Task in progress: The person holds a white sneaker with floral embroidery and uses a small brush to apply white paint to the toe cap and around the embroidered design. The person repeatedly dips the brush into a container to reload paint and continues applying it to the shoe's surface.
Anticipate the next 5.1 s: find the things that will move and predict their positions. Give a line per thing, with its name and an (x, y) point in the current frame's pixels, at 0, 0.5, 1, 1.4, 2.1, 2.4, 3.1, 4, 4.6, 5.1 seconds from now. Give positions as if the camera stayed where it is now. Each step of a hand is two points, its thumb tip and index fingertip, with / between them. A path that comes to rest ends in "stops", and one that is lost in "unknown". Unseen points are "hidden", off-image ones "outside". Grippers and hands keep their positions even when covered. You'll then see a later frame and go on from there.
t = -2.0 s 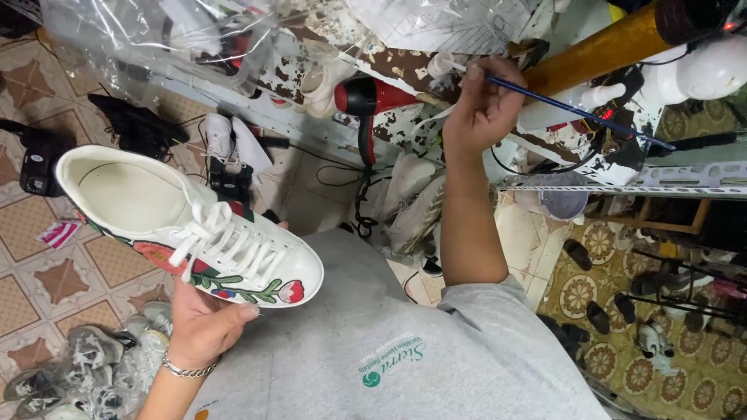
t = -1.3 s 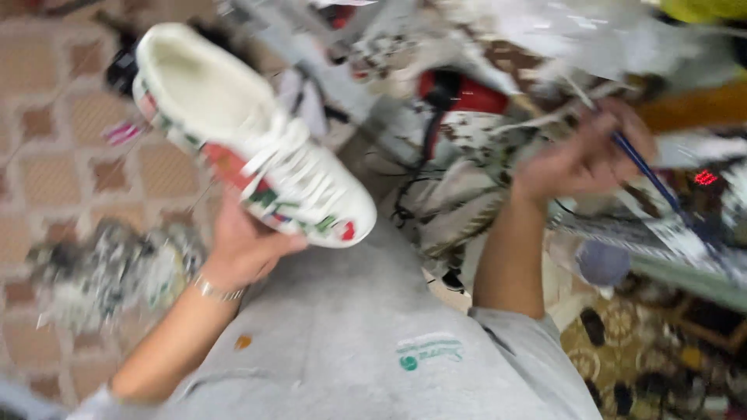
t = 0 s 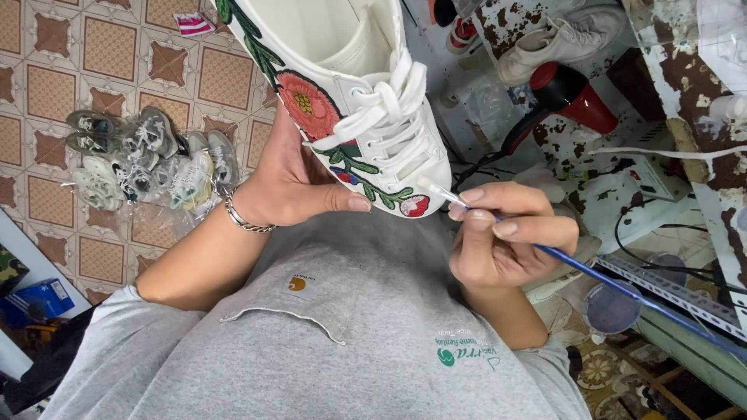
white sneaker with floral embroidery: (350, 96) (345, 104) (350, 112) (349, 106) (345, 105) (340, 102) (339, 102) (342, 97) stops
blue-handled paintbrush: (584, 267) (566, 263) (561, 246) (558, 256) (568, 274) (575, 260) (562, 269) (563, 256) (557, 260) (557, 258)
left hand: (364, 200)/(327, 77) (356, 204)/(318, 79) (355, 211)/(324, 84) (354, 208)/(322, 78) (352, 208)/(323, 89) (349, 208)/(317, 80) (350, 204)/(316, 81) (353, 198)/(318, 76) stops
right hand: (482, 210)/(511, 231) (471, 212)/(502, 233) (469, 209)/(498, 226) (461, 215)/(488, 233) (482, 206)/(506, 235) (492, 201)/(516, 226) (476, 218)/(503, 239) (474, 209)/(502, 230) (466, 199)/(503, 226) (468, 210)/(500, 226)

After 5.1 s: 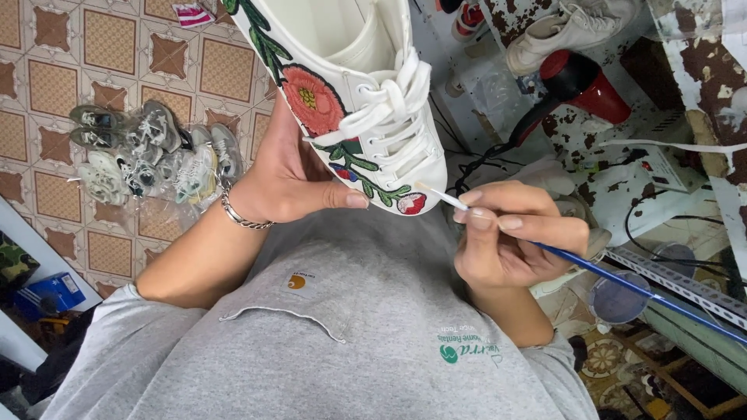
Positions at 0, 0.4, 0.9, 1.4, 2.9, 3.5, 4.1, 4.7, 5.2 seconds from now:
white sneaker with floral embroidery: (350, 91) (353, 88) (366, 102) (364, 86) (354, 90) (354, 99) (356, 98) (362, 99) (366, 101)
blue-handled paintbrush: (578, 261) (614, 262) outside outside (627, 264) (585, 273) (590, 257) stops
left hand: (362, 197)/(328, 71) (360, 196)/(330, 80) (366, 210)/(386, 123) (370, 195)/(374, 105) (370, 205)/(335, 78) (367, 214)/(333, 88) (367, 213)/(333, 88) (371, 214)/(343, 89) (372, 215)/(345, 90)
right hand: (482, 211)/(516, 228) (522, 208)/(550, 231) outside outside (566, 213)/(583, 234) (505, 220)/(540, 242) (516, 204)/(546, 231) (520, 204)/(551, 231) (512, 212)/(542, 233)

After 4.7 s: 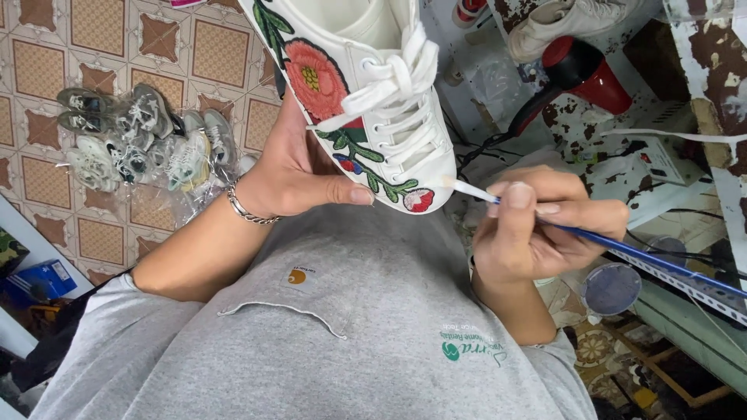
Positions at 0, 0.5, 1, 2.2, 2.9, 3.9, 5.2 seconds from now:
white sneaker with floral embroidery: (360, 72) (364, 75) (363, 76) (354, 75) (342, 84) (343, 107) (326, 78)
blue-handled paintbrush: (600, 239) (594, 239) (590, 244) (586, 261) (597, 264) (592, 273) outside
left hand: (368, 195)/(339, 61) (369, 196)/(342, 62) (368, 198)/(341, 63) (360, 196)/(336, 70) (346, 204)/(333, 78) (347, 215)/(354, 104) (338, 192)/(345, 87)
right hand: (524, 183)/(555, 212) (515, 191)/(546, 214) (513, 198)/(544, 220) (510, 209)/(541, 230) (523, 224)/(552, 247) (513, 219)/(547, 247) outside

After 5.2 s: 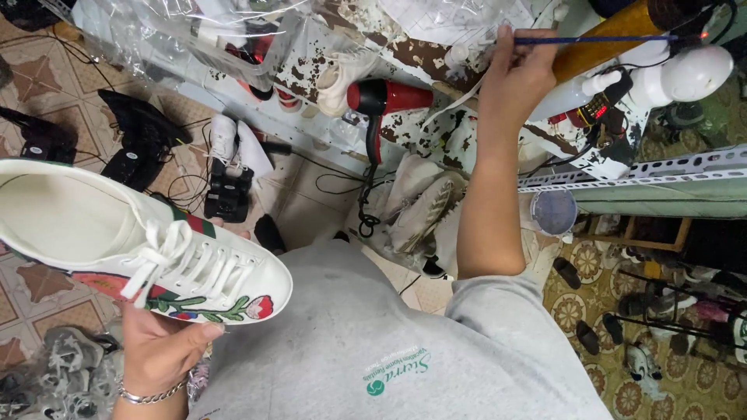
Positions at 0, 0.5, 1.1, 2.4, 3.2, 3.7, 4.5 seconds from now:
white sneaker with floral embroidery: (146, 251) (132, 252) (134, 241) (139, 269) (143, 272) (131, 268) (123, 264)
blue-handled paintbrush: (584, 40) (563, 93) (387, 243) (380, 262) (383, 266) (380, 259) (375, 254)
left hand: (219, 324)/(171, 244) (217, 329)/(174, 243) (219, 308)/(146, 232) (219, 335)/(156, 261) (219, 341)/(159, 263) (211, 338)/(173, 272) (202, 342)/(141, 260)
right hand: (506, 28)/(514, 36) (527, 44)/(527, 41) (325, 241)/(357, 243) (326, 261)/(348, 262) (328, 264)/(354, 265) (332, 258)/(353, 262) (324, 259)/(351, 260)

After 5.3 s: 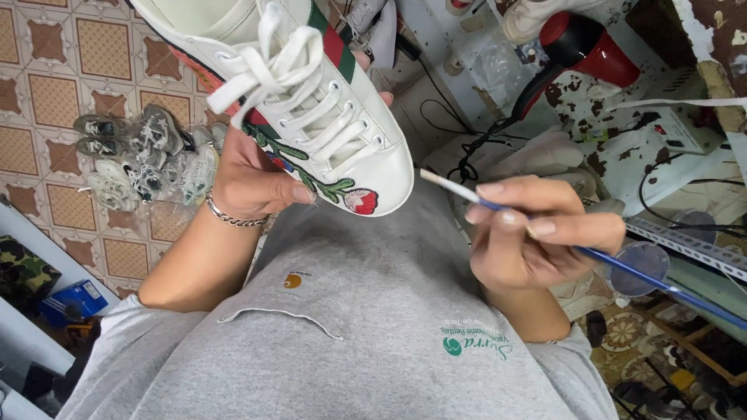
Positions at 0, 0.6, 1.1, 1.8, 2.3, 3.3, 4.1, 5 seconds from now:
white sneaker with floral embroidery: (292, 70) (284, 80) (304, 95) (301, 96) (303, 97) (302, 97) (298, 56) (299, 66)
blue-handled paintbrush: (578, 247) (582, 253) (478, 235) (477, 237) (478, 239) (476, 238) (572, 207) (555, 236)
left hand: (315, 195)/(313, 78) (307, 201)/(304, 102) (311, 210)/(307, 171) (311, 215)/(319, 142) (312, 214)/(317, 134) (314, 212)/(308, 103) (321, 174)/(276, 51) (327, 176)/(292, 66)
right hand: (510, 209)/(547, 226) (524, 220)/(565, 231) (429, 207)/(425, 198) (428, 200)/(418, 200) (433, 205)/(419, 204) (429, 201)/(418, 202) (521, 156)/(555, 183) (476, 187)/(502, 217)

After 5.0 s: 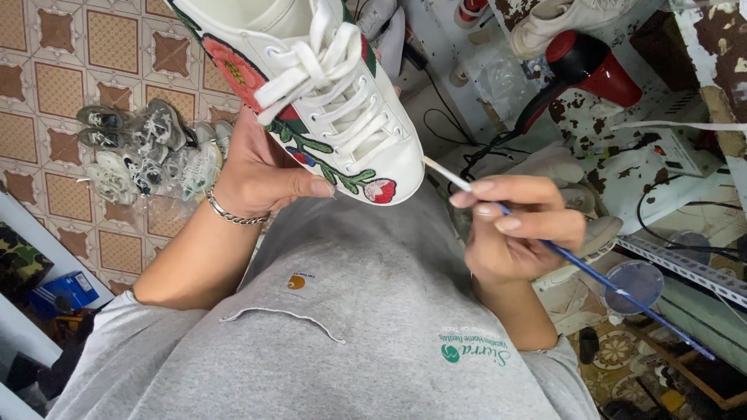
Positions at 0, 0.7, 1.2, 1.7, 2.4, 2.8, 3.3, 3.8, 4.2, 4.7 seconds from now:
white sneaker with floral embroidery: (317, 72) (323, 73) (326, 66) (295, 52) (316, 87) (331, 74) (337, 86) (327, 89) (331, 89) (333, 86)
blue-handled paintbrush: (560, 251) (552, 298) (539, 296) (628, 227) outside outside outside outside outside outside
left hand: (337, 181)/(311, 72) (346, 178)/(302, 62) (347, 179)/(296, 59) (341, 173)/(311, 60) (356, 182)/(340, 87) (363, 174)/(358, 79) (379, 181)/(376, 101) (368, 183)/(368, 115) (372, 182)/(371, 106) (372, 181)/(374, 110)
right hand: (484, 198)/(508, 229) (464, 241)/(477, 267) (457, 236)/(466, 255) (609, 216)/(650, 237) outside outside outside outside outside outside

